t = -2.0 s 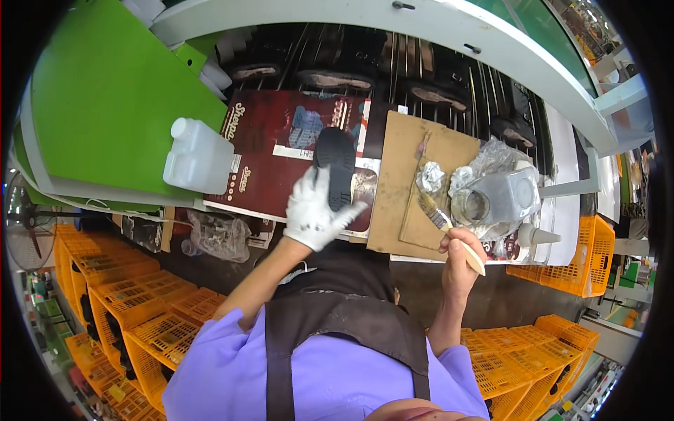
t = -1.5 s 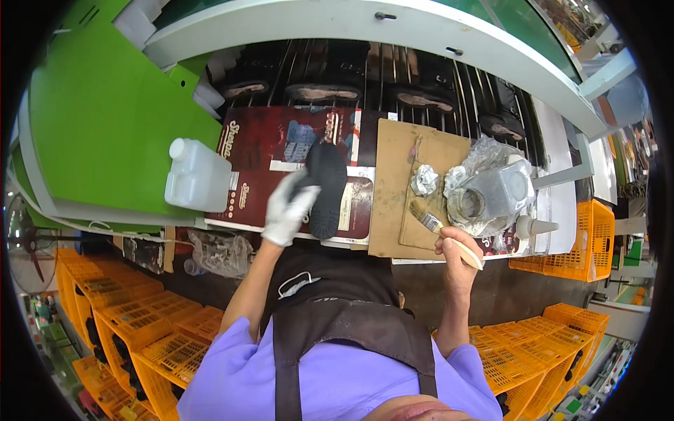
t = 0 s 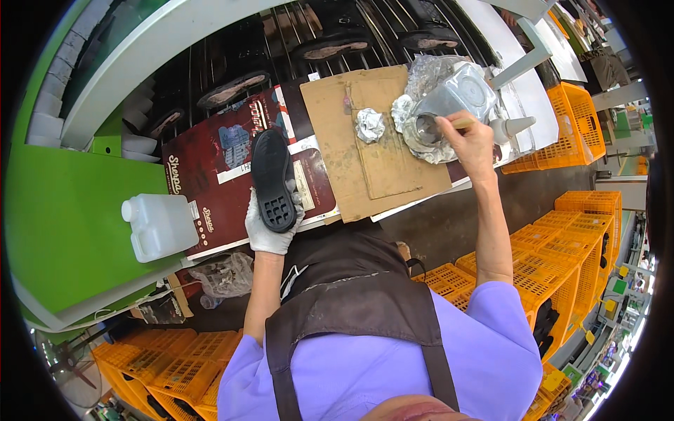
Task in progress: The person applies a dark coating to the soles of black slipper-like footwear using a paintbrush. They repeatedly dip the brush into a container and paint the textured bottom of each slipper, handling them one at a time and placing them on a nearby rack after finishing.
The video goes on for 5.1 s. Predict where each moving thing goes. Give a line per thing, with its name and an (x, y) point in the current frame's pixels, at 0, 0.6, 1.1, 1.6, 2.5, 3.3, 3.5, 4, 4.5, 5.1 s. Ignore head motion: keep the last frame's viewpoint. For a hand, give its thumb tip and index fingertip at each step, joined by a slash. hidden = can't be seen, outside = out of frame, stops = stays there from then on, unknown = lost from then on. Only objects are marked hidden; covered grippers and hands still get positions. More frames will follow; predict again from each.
wooden-handled paintbrush: (447, 126) (462, 139) (449, 150) (466, 137) (447, 143) (369, 168) (361, 174) (346, 186) (331, 204) (320, 214)
black rubber shoe sole: (272, 180) (273, 181) (271, 179) (275, 157) (282, 156) (293, 177) (298, 175) (303, 174) (310, 177) (331, 175)
left hand: (254, 190)/(280, 177) (253, 191)/(282, 179) (253, 201)/(280, 167) (289, 174)/(288, 140) (330, 163)/(304, 127) (350, 179)/(328, 133) (352, 180)/(337, 140) (350, 185)/(328, 141) (335, 185)/(318, 141) (359, 211)/(354, 190)
right hand: (441, 121)/(447, 123) (454, 130)/(457, 138) (445, 154)/(444, 146) (464, 144)/(460, 139) (456, 151)/(451, 132) (357, 190)/(369, 162) (347, 198)/(358, 169) (336, 209)/(347, 181) (321, 226)/(330, 199) (314, 232)/(319, 207)

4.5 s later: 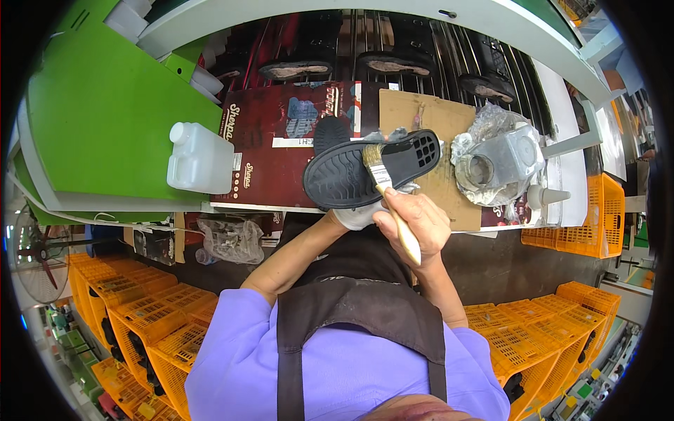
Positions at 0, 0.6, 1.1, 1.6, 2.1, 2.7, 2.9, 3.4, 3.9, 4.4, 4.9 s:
wooden-handled paintbrush: (389, 196) (377, 200) (383, 198) (405, 178) (407, 177) (395, 198) (396, 194) (390, 185) (380, 204) (377, 225) (376, 238)
black rubber shoe sole: (371, 169) (386, 177) (384, 187) (387, 205) (371, 200) (365, 191) (369, 183) (367, 178) (362, 172) (364, 177) (375, 209)
left hand: (391, 184)/(386, 142) (398, 218)/(399, 198) (395, 233)/(397, 224) (376, 250)/(395, 231) (352, 204)/(385, 206) (333, 181)/(370, 188) (342, 173)/(376, 184) (339, 159)/(371, 164) (338, 149)/(369, 141) (342, 148)/(373, 150) (376, 242)/(393, 194)
right hand: (372, 213)/(390, 191) (365, 215)/(379, 193) (374, 213)/(385, 191) (398, 191)/(405, 174) (399, 186)/(404, 169) (390, 213)/(390, 195) (391, 206)/(391, 189) (383, 198)/(386, 180) (376, 221)/(377, 202) (376, 248)/(376, 224) (386, 270)/(377, 239)

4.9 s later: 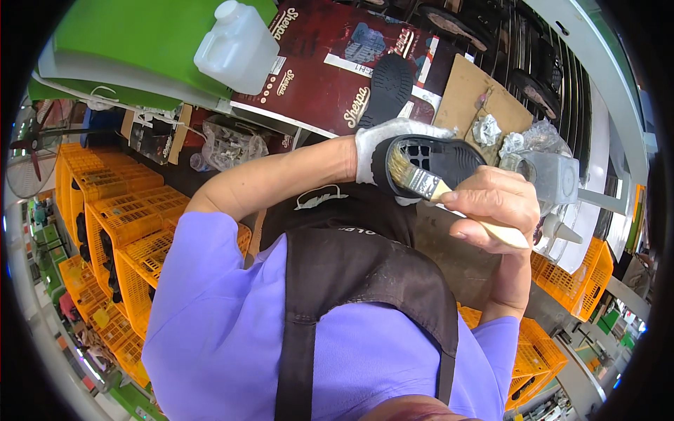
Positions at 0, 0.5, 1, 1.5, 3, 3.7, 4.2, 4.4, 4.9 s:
wooden-handled paintbrush: (448, 197) (440, 192) (441, 195) (512, 186) (490, 157) (446, 195) (464, 163) (433, 202) (493, 154)
black rubber shoe sole: (432, 165) (419, 187) (413, 195) (422, 152) (438, 151) (423, 135) (424, 146) (423, 145) (427, 158)
left hand: (422, 201)/(455, 158) (403, 212)/(436, 192) (409, 186)/(428, 186) (410, 109)/(439, 143) (430, 158)/(431, 138) (397, 107)/(431, 133) (406, 115)/(434, 140) (402, 106)/(433, 133) (419, 135)/(438, 160)
right hand: (445, 236)/(448, 199) (452, 218)/(443, 200) (458, 215)/(443, 204) (515, 209)/(511, 189) (487, 151)/(485, 153) (441, 213)/(443, 198) (461, 183)/(461, 166) (443, 224)/(433, 209) (489, 156)/(492, 147)

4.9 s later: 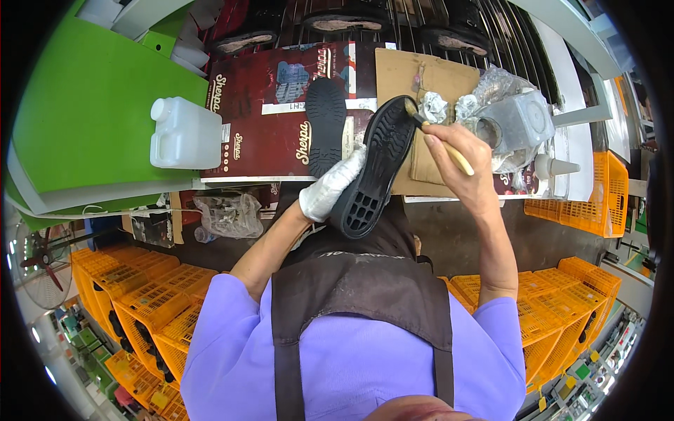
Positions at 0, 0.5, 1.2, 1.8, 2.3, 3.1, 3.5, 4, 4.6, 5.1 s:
wooden-handled paintbrush: (434, 135) (394, 176) (419, 106) (396, 195) (388, 201) (416, 141) (396, 180) (381, 193) (387, 199) (434, 181)
black rubber shoe sole: (376, 166) (366, 147) (369, 152) (370, 147) (366, 135) (377, 144) (367, 139) (374, 175) (378, 210) (367, 178)
left hand: (357, 149)/(388, 163) (336, 138)/(368, 143) (349, 144)/(378, 147) (339, 126)/(373, 123) (336, 120)/(372, 124) (343, 118)/(386, 126) (337, 114)/(375, 111) (367, 138)/(390, 159) (381, 199)/(389, 203) (359, 141)/(385, 168)
right hand: (432, 138)/(430, 128) (394, 192)/(393, 178) (410, 105)/(409, 99) (405, 206)/(394, 197) (391, 217)/(381, 209) (421, 140)/(409, 137) (401, 179)/(389, 177) (389, 191)/(380, 191) (400, 210)/(389, 207) (441, 194)/(433, 187)

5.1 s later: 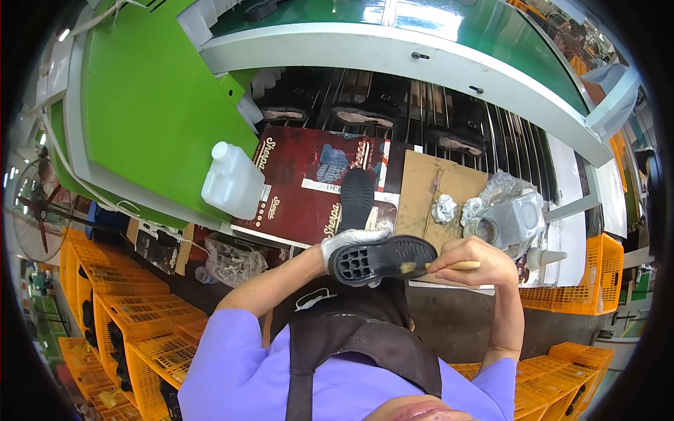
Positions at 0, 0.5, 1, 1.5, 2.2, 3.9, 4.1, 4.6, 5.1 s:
wooden-handled paintbrush: (437, 266) (419, 255) (448, 241) (429, 240) (400, 255) (454, 273) (460, 274) (458, 267) (500, 264)
black rubber shoe sole: (382, 259) (381, 248) (381, 254) (380, 246) (360, 220) (404, 188) (412, 43) hidden hidden
left hand: (382, 229)/(398, 253) (372, 217)/(400, 239) (369, 223)/(394, 237) (370, 238)/(385, 244) (333, 206)/(359, 212) (356, 153)/(417, 164) (368, 1)/(419, 18) (339, 62)/(359, 73) (363, 245)/(339, 208)
right hand: (441, 276)/(435, 271) (427, 271)/(417, 261) (445, 249)/(444, 240) (423, 236)/(421, 241) (390, 258)/(384, 257) (461, 268)/(454, 266) (466, 270)/(459, 268) (463, 268)/(458, 264) (502, 265)/(501, 261)

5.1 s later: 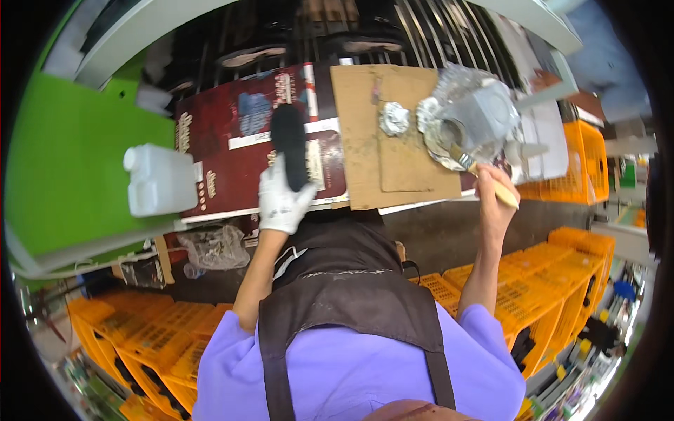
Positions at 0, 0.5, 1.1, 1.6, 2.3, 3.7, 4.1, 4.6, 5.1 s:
wooden-handled paintbrush: (479, 172) (461, 139) (482, 159) (474, 164) (466, 166) (351, 196) (335, 208) (326, 216) (339, 211)
black rubber shoe sole: (290, 146) (250, 150) (312, 141) (305, 154) (301, 152) (326, 168) (338, 170) (352, 172) (349, 185)
left hand: (316, 186)/(277, 155) (225, 166)/(261, 156) (273, 154)/(325, 151) (329, 174)/(325, 133) (336, 136)/(332, 118) (364, 192)/(370, 184) (368, 197)/(373, 192) (372, 212)/(372, 207) (368, 228)/(365, 220)
right hand: (481, 173)/(479, 168) (454, 134)/(458, 136) (480, 149)/(476, 153) (471, 172)/(467, 162) (480, 171)/(469, 156) (338, 232)/(352, 187) (323, 243)/(333, 198) (318, 250)/(324, 209) (331, 242)/(336, 200)

